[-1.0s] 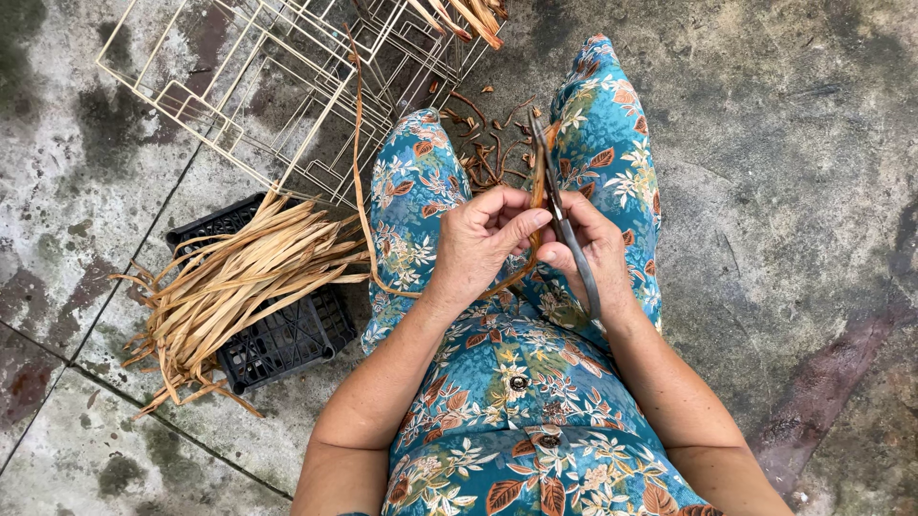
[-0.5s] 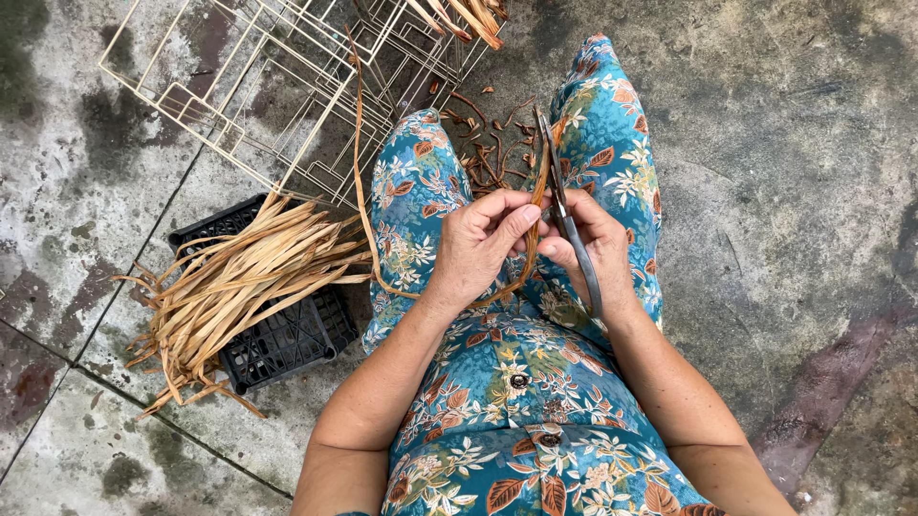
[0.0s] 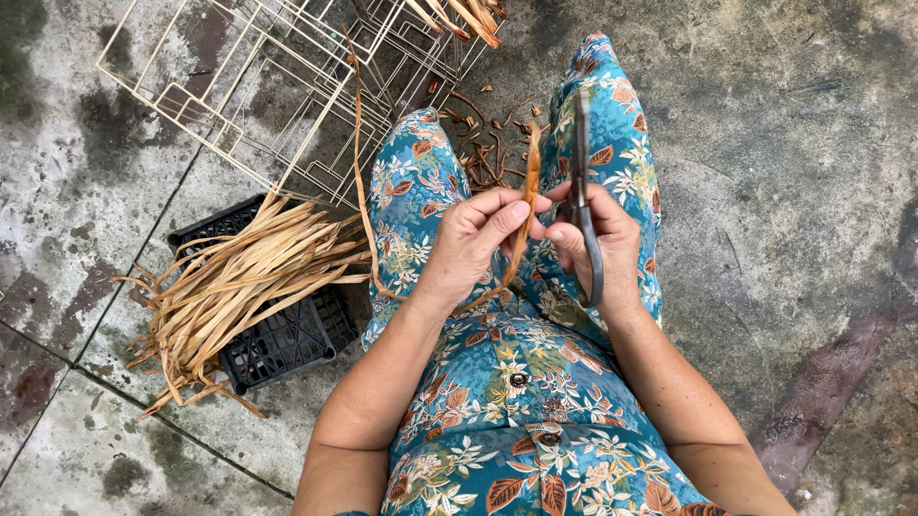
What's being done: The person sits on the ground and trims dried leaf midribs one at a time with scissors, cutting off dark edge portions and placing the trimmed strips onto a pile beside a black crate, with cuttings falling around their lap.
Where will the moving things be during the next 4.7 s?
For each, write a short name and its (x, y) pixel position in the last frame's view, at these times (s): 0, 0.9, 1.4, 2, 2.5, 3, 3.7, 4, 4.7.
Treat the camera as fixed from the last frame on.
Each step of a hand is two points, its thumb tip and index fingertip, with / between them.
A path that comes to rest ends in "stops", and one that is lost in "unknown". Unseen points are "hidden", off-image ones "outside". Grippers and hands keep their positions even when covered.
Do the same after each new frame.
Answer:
black metal scissors: (579, 201) (650, 165) (581, 207) (653, 158) (698, 140) (644, 116) (566, 101) stops
single dried leaf strip: (402, 298) (411, 294) (406, 310) (435, 300) (479, 209) hidden hidden hidden hidden
left hand: (523, 208)/(542, 206) (380, 155)/(373, 149) (444, 183)/(448, 165) (464, 207)/(448, 174) (451, 242)/(460, 231) unknown
right hand: (545, 229)/(555, 196) (605, 194)/(624, 153) (559, 249)/(573, 187) (634, 177)/(628, 159) (711, 150)/(673, 142) (677, 117)/(643, 119) (557, 110)/(546, 104) stops

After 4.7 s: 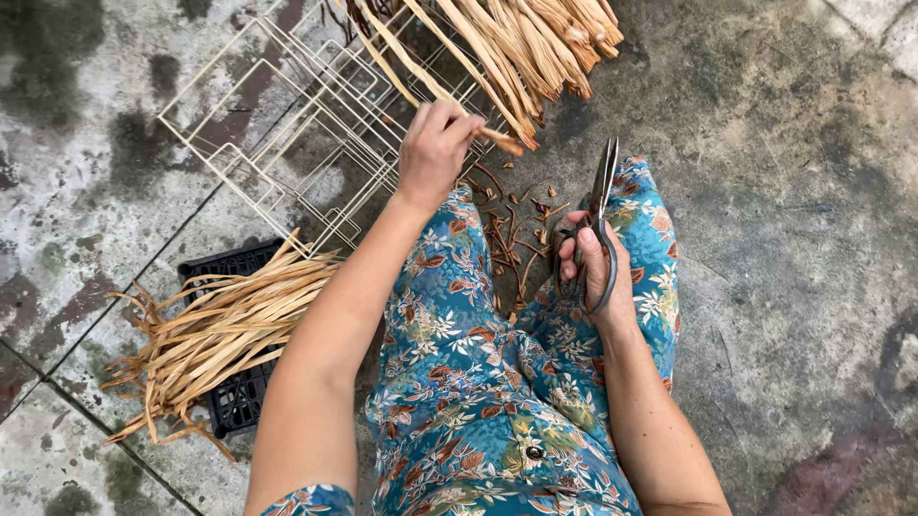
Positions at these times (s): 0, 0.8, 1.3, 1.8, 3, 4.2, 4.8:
black metal scissors: (595, 219) (582, 276) (590, 346) (627, 329) (612, 294) (600, 350) (723, 377)
pair of dried leaf strips: (394, 60) (367, 293) (390, 331) (388, 330) (435, 322) (409, 311) (485, 375)
left hand: (474, 131)/(477, 124) (443, 289)/(456, 265) (510, 315)/(518, 294) (507, 309)/(516, 285) (602, 375)/(612, 340) (261, 239)/(285, 218) (451, 298)/(480, 280)
right hand: (584, 229)/(571, 219) (557, 305)/(564, 257) (557, 392)/(573, 301) (584, 370)/(598, 314) (567, 332)/(584, 293) (586, 389)/(576, 340) (694, 401)/(702, 317)

